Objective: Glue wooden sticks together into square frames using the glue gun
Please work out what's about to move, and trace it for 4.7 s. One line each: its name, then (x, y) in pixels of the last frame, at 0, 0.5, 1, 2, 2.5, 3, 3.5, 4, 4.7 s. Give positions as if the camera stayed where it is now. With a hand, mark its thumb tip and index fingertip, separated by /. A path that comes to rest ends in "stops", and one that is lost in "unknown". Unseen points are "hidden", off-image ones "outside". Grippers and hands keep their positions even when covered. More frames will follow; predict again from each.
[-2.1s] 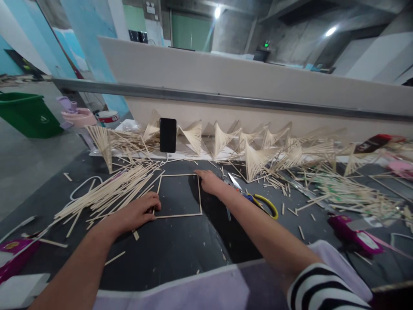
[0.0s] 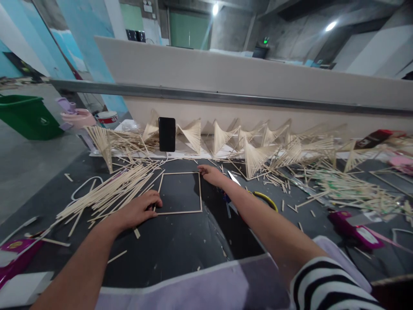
pile of long wooden sticks: (114, 190) (114, 190) (114, 190) (121, 185) (121, 186) (122, 187) (124, 187) (123, 186) (118, 189)
left hand: (156, 213)/(160, 209) (156, 208)/(157, 207) (132, 189)/(131, 193) (131, 200)/(129, 202) (125, 199)/(125, 200) (118, 200)/(122, 199) (125, 192)/(124, 189) (112, 187)/(111, 190) (141, 214)/(140, 218)
right hand: (206, 176)/(197, 168) (201, 212)/(187, 204) (180, 271)/(171, 273) (185, 268)/(175, 275) stops

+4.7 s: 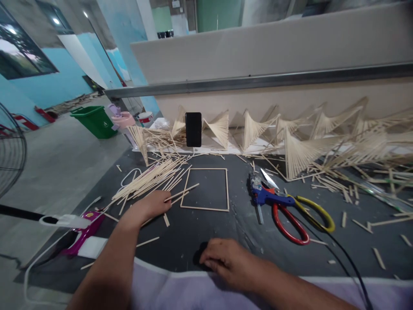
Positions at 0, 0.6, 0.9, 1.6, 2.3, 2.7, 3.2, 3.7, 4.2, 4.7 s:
blue glue gun: (265, 195) (265, 195) (265, 195) (265, 195) (265, 195) (265, 195) (265, 195) (265, 195) (256, 184) (238, 204)
long wooden stick: hidden hidden (161, 195) (190, 190) (174, 174) (187, 147) (183, 147) (173, 141) (176, 144) (200, 152)
pile of long wooden sticks: (151, 180) (153, 177) (142, 182) stops
short wooden stick offcut: (166, 220) (166, 220) (177, 213) (183, 208) stops
left hand: (170, 204)/(169, 207) (150, 191)/(150, 193) (150, 206)/(150, 195) (183, 203)/(182, 202) (181, 169)/(178, 173) (196, 156)/(192, 154) (190, 153)/(187, 153) (185, 151)/(181, 152) (185, 151)/(183, 153) (208, 159)/(206, 159)
right hand: (210, 264)/(199, 266) (210, 264)/(199, 266) (209, 263)/(199, 266) (209, 263)/(199, 266) (207, 264)/(197, 263) (208, 264)/(198, 263) (209, 253)/(201, 248) (281, 203)/(266, 187) (256, 198)/(251, 190) (232, 211)/(237, 215)

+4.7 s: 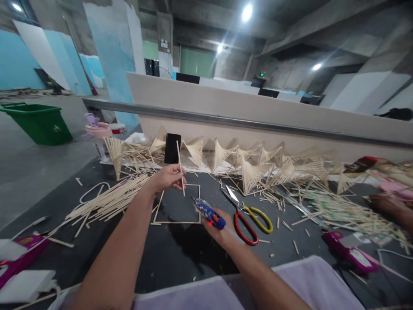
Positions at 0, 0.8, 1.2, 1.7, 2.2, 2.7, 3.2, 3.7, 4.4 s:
blue glue gun: (209, 214) (212, 214) (212, 215) (212, 214) (211, 214) (223, 200) (219, 206) (224, 203) (224, 203)
long wooden stick: (181, 168) (187, 171) (186, 171) (185, 171) (184, 170) (164, 168) (159, 167) (161, 167) (164, 169)
left hand: (188, 174)/(185, 174) (193, 176)/(190, 175) (194, 176)/(191, 176) (191, 177)/(189, 176) (190, 176)/(189, 175) (168, 171)/(168, 170) (165, 171)/(165, 173) (164, 172)/(165, 172) (166, 173)/(168, 174)
right hand: (205, 220)/(209, 223) (208, 218)/(211, 225) (207, 219)/(211, 226) (208, 218)/(212, 225) (208, 218)/(210, 224) (221, 209)/(227, 200) (222, 214)/(227, 202) (186, 186)/(184, 178) (175, 195)/(177, 183)

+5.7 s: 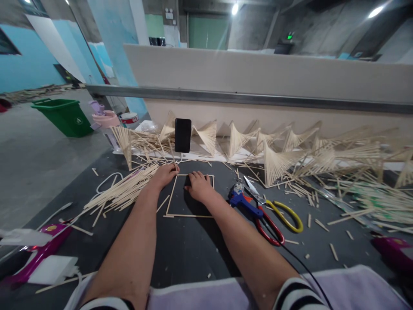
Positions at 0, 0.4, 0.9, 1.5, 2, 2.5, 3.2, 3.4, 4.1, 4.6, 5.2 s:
right hand: (186, 186)/(189, 174) (186, 186)/(188, 175) (186, 187)/(188, 175) (189, 187)/(191, 171) (207, 182)/(204, 176) (207, 181)/(203, 174) (208, 183)/(202, 175) (209, 183)/(203, 174) (213, 163)/(211, 156) (208, 178)/(205, 170) (209, 179)/(205, 171)

